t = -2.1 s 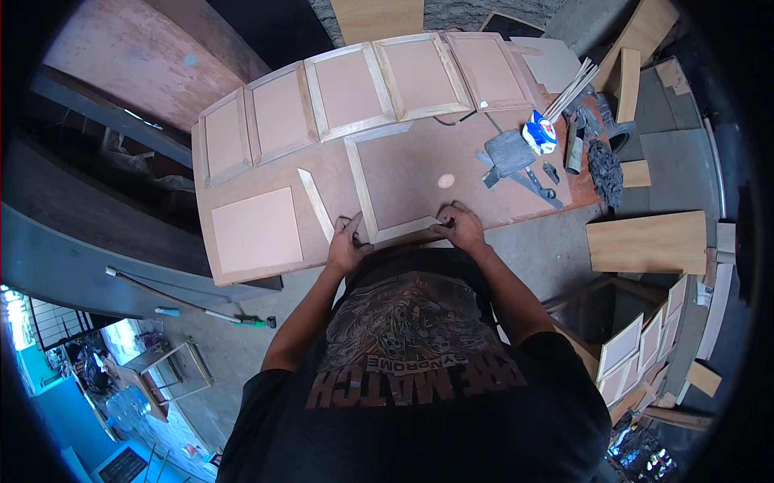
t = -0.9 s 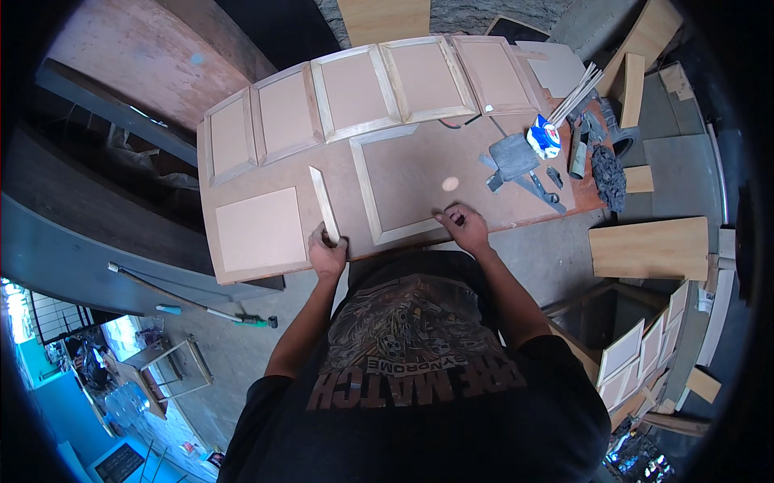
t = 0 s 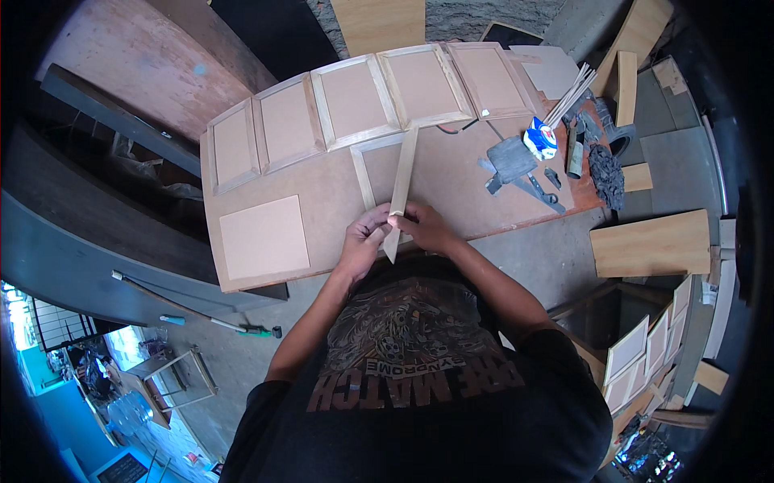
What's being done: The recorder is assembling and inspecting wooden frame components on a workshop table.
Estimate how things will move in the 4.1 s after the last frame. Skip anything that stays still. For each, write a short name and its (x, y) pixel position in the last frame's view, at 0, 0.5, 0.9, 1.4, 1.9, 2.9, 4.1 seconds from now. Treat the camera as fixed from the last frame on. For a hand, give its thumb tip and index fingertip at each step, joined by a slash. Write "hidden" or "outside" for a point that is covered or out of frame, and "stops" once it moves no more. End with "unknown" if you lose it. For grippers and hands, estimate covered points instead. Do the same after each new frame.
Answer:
long mitered wooden strip: (400, 193) (455, 173) (447, 176) stops
left hand: (387, 225)/(390, 205) (360, 248)/(346, 229) (357, 259)/(345, 237) (355, 261)/(344, 237) (376, 256)/(368, 224) (378, 256)/(377, 228) (377, 256)/(376, 229)
right hand: (392, 221)/(389, 216) (449, 199)/(452, 191) (446, 203)/(458, 184) (436, 223)/(435, 206) (434, 239)/(430, 224) (434, 239)/(432, 224) (448, 240)/(449, 209)

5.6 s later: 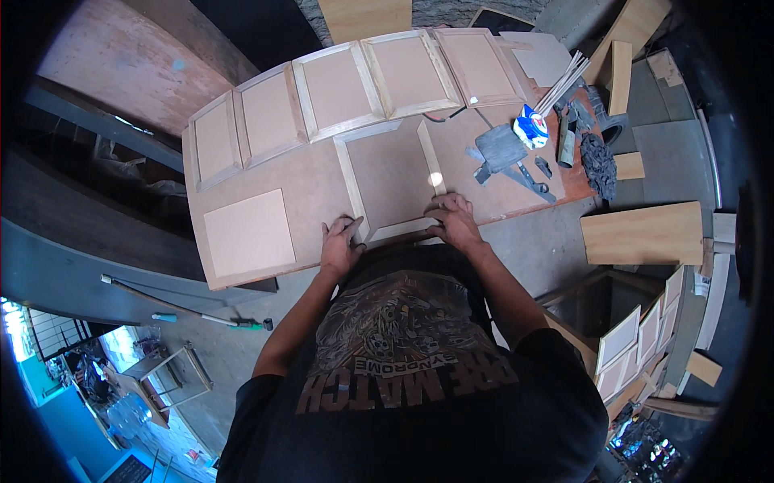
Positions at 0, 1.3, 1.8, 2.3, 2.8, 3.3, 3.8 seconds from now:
short mitered wooden strip: (403, 228) (372, 197) (399, 229) (401, 229) (399, 230) stops
left hand: (363, 249)/(360, 218) (369, 198)/(384, 190) (360, 235)/(351, 223) (366, 246)/(356, 230) stops
right hand: (432, 233)/(428, 217) (385, 229)/(388, 224) (428, 219)/(426, 216) (425, 230)/(424, 212) (423, 233)/(418, 218) stops

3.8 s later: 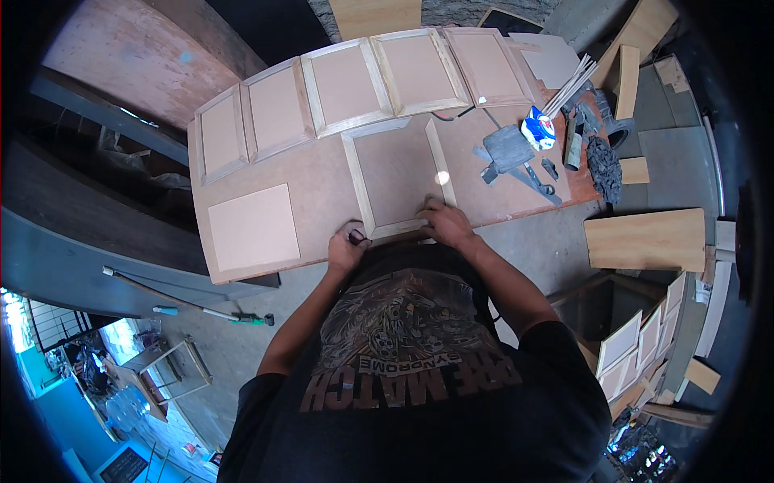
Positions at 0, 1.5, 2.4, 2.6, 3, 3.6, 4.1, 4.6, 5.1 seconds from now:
long mitered wooden strip: (440, 168) (437, 166) (430, 168) (429, 167) stops
right hand: (424, 230)/(420, 217) (444, 209)/(448, 194) (434, 208)/(440, 191) (433, 207)/(439, 189) (429, 210)/(437, 187) (438, 209)/(438, 193) (448, 223)/(439, 196) stops

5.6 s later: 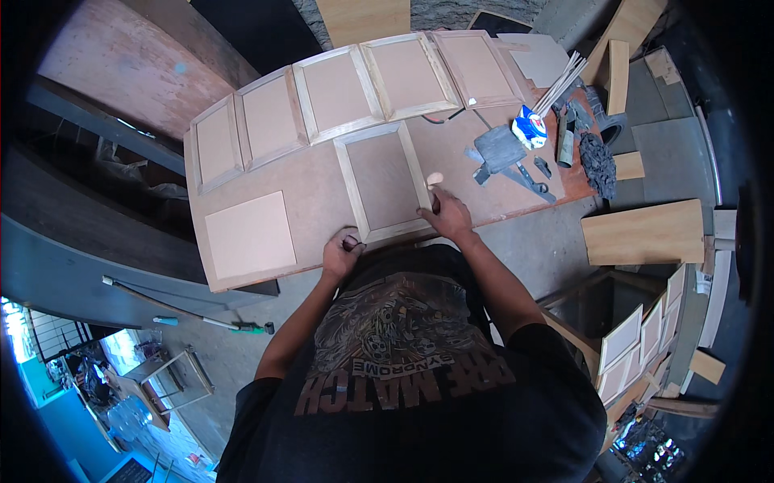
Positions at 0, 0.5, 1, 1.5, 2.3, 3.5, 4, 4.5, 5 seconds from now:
left hand: (363, 245)/(357, 231) (364, 226)/(349, 213) (366, 224)/(354, 211) (369, 223)/(354, 213) (370, 224)/(353, 211) (367, 221)/(353, 208) (365, 220)/(350, 206) (366, 221)/(351, 207) (362, 245)/(343, 217)

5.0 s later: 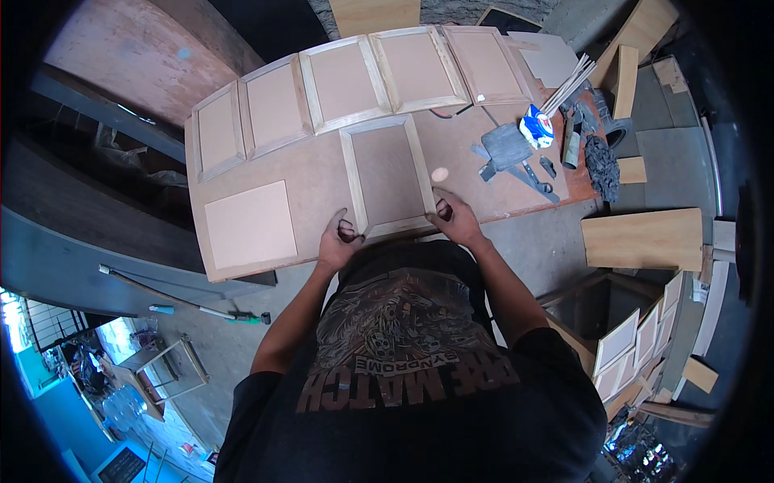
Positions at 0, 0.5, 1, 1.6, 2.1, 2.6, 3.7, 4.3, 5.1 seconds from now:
left hand: (364, 238)/(346, 209) (365, 245)/(350, 214) (363, 241)/(353, 214) (364, 240)/(355, 214) (364, 239)/(354, 214) (364, 239)/(355, 214) (366, 239)/(357, 214) (350, 195)/(331, 176) (371, 155)/(335, 140)
right hand: (429, 219)/(435, 192) (436, 229)/(433, 194) (435, 229)/(432, 197) (433, 232)/(420, 206) (434, 226)/(421, 206) (436, 227)/(421, 208) (436, 226)/(422, 207) (420, 190)/(428, 166) (394, 143)/(420, 120)

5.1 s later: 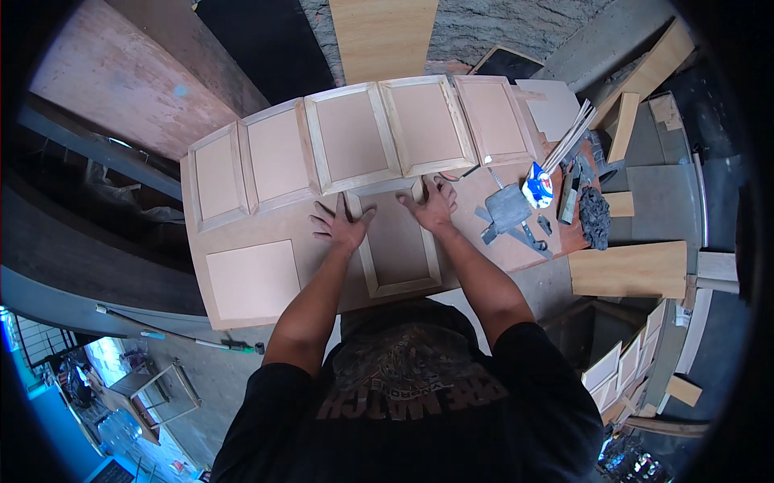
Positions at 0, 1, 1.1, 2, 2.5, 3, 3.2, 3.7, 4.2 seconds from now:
long mitered wooden strip: (428, 234) (427, 232) (431, 232) (451, 224) (458, 229) stops
long mitered wooden strip: (363, 245) (365, 245) (359, 245) (341, 248) (343, 248) (343, 249) (345, 254) (353, 253) (356, 254)
short grayish mitered wooden strip: (381, 187) (381, 187) (381, 187) (381, 187) (384, 186) (373, 196) (374, 201) (382, 209) (388, 214)
left hand: (376, 212)/(339, 193) (375, 235)/(362, 205) (369, 237)/(357, 209) (347, 245)/(335, 218) (348, 245)/(335, 219) (349, 249)/(335, 220) (351, 259)/(335, 228) (360, 258)/(341, 226) (367, 273)/(350, 242)
right hand: (399, 201)/(425, 176) (401, 216)/(407, 194) (406, 215)/(412, 196) (427, 191)/(427, 185) (424, 193)/(422, 189) (398, 206)/(395, 196) (397, 208)/(392, 203) (409, 212)/(402, 204) (416, 218)/(410, 211)

